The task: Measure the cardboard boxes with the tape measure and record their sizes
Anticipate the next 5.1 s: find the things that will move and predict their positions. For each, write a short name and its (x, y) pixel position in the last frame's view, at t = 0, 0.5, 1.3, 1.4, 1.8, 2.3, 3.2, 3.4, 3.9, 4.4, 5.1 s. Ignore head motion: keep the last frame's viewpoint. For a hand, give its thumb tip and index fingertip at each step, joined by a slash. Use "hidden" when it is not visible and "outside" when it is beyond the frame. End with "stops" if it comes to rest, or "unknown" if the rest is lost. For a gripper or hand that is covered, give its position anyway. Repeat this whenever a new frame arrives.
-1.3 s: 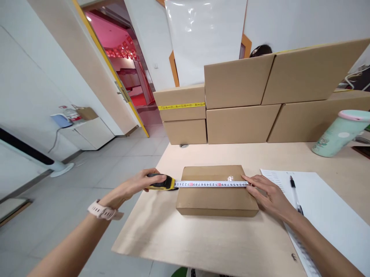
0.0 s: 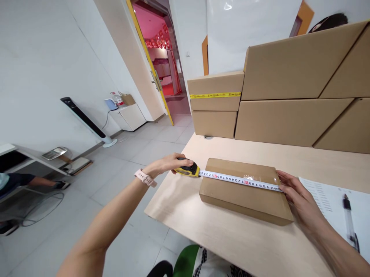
yellow and black tape measure: (188, 168) (187, 170) (187, 169) (187, 169) (187, 169) (187, 169) outside (254, 276) outside outside (258, 251)
left hand: (195, 162)/(191, 167) (193, 162)/(191, 166) (193, 160)/(193, 169) (193, 160)/(193, 169) (192, 160)/(192, 169) (193, 160)/(193, 169) outside outside outside/(267, 275) unknown
right hand: (279, 182)/(275, 172) (279, 182)/(275, 171) (279, 182)/(275, 171) (279, 182)/(275, 171) (279, 182)/(275, 172) (279, 182)/(275, 171) (259, 159)/(253, 160) (244, 159)/(243, 161) (244, 161)/(245, 165) stops

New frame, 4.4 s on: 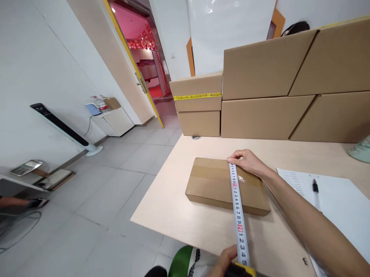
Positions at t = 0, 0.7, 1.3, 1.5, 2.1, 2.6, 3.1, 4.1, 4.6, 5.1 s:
yellow and black tape measure: (241, 272) (239, 242) (241, 241) (241, 241) (241, 242) (241, 242) (184, 236) (168, 194) (229, 249) (239, 243)
small flat cardboard box with shipping label: (226, 185) (226, 185) (226, 185) (226, 185) (226, 185) (226, 185) (226, 185) (229, 171) stops
right hand: (227, 159)/(229, 164) (228, 159)/(229, 164) (230, 158)/(229, 164) (230, 158)/(229, 164) (230, 159)/(229, 164) (230, 159)/(229, 164) (255, 152)/(247, 153) (262, 177)/(269, 167) (267, 146)/(252, 146) (240, 144)/(229, 149)

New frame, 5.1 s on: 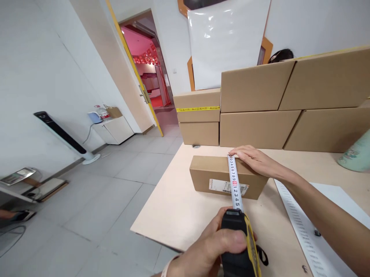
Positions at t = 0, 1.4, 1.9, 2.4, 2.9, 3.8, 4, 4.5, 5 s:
left hand: (244, 242)/(247, 217) (238, 248)/(247, 223) (239, 252)/(248, 224) (240, 252)/(249, 225) (241, 255)/(248, 225) (243, 257)/(251, 224) (243, 258)/(249, 225) (244, 258)/(250, 226) (236, 236)/(247, 223)

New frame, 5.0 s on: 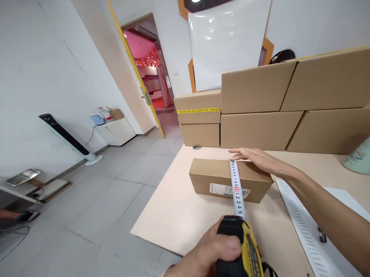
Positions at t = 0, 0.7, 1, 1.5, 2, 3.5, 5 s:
yellow and black tape measure: (238, 246) (236, 243) (236, 246) (229, 254) (209, 240) (208, 223) (208, 223)
black and clear pen: (321, 234) (321, 234) (321, 234) (321, 234) (321, 234) (369, 198) (359, 201)
left hand: (237, 244)/(249, 229) (230, 224)/(254, 223) (236, 244)/(249, 222) (229, 276)/(238, 227) (197, 254)/(220, 217) (327, 258)/(312, 221) (339, 272)/(310, 223)
right hand: (239, 150)/(229, 159) (240, 146)/(231, 161) (242, 148)/(232, 143) (322, 222)/(302, 196) (273, 239)/(264, 238) (354, 200)/(341, 190) (306, 197)/(324, 210)

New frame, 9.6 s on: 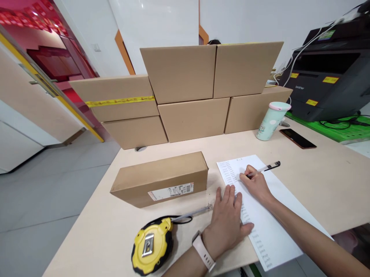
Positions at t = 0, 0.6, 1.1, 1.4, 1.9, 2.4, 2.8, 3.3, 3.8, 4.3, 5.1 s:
yellow and black tape measure: (152, 245) (152, 245) (152, 245) (156, 248) (146, 269) (118, 276) outside (58, 238) (48, 263) (73, 244) (94, 240)
small flat cardboard box with shipping label: (161, 179) (161, 179) (161, 179) (161, 179) (167, 189) (184, 219) (185, 212) stops
black and clear pen: (261, 171) (264, 170) (243, 191) (244, 223) stops
right hand: (241, 175)/(249, 178) (242, 172)/(250, 177) (247, 175)/(238, 171) (235, 176)/(232, 168) (178, 185)/(174, 156) (186, 189)/(184, 190) (198, 207)/(187, 186) (215, 194)/(209, 186) (220, 193)/(217, 185) (216, 197)/(214, 191) (218, 195)/(216, 195)

